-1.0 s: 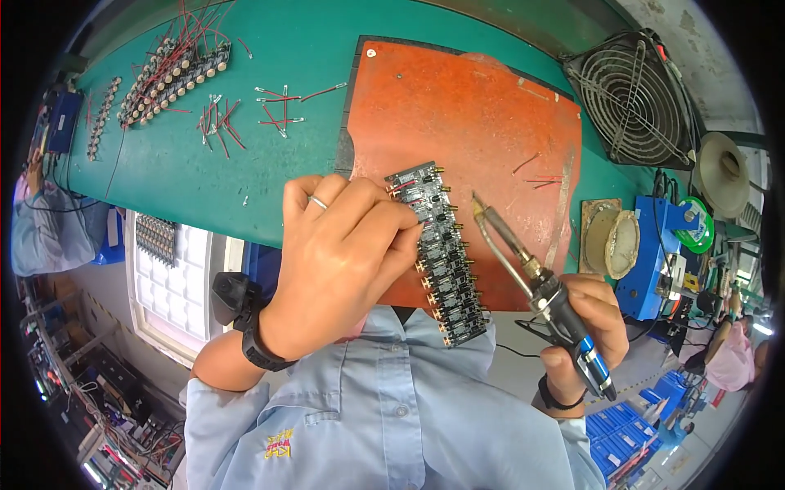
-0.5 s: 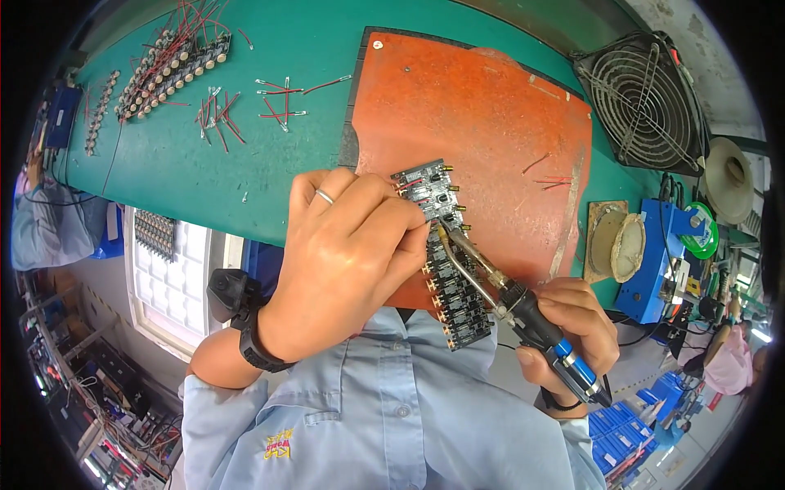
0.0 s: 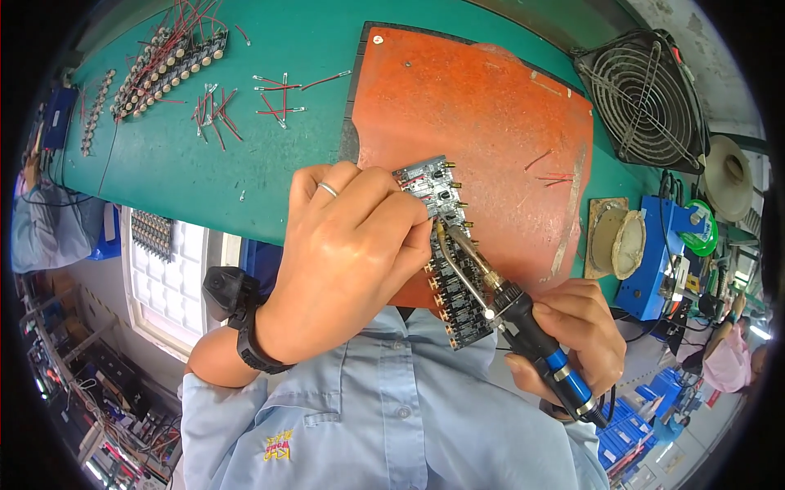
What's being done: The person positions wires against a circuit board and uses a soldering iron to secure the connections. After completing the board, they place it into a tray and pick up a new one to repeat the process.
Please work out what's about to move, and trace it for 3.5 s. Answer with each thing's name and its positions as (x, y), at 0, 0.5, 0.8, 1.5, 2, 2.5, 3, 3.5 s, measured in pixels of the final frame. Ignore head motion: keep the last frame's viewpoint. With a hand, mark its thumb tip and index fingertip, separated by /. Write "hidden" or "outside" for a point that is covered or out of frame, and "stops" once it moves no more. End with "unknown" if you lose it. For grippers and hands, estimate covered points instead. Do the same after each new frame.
black and blue soldering iron: (514, 310) (553, 301) (525, 299) (580, 272) (574, 264) (562, 270) (530, 265) (533, 254)
short red wire with LED: (282, 110) (282, 110) (282, 110) (282, 110) (326, 158) (399, 239) (476, 309) (480, 295)
left hand: (409, 229)/(406, 226) (406, 230)/(405, 227) (406, 230)/(406, 228) (405, 226)/(407, 226) (292, 107)/(292, 100) (362, 240)/(363, 228) (445, 307)/(447, 299) (455, 293)/(462, 286)
right hand: (506, 361)/(544, 308) (536, 355)/(583, 303) (515, 358)/(549, 301) (577, 333)/(603, 271) (573, 312)/(590, 260) (546, 323)/(561, 252) (504, 307)/(521, 245) (497, 282)/(532, 247)

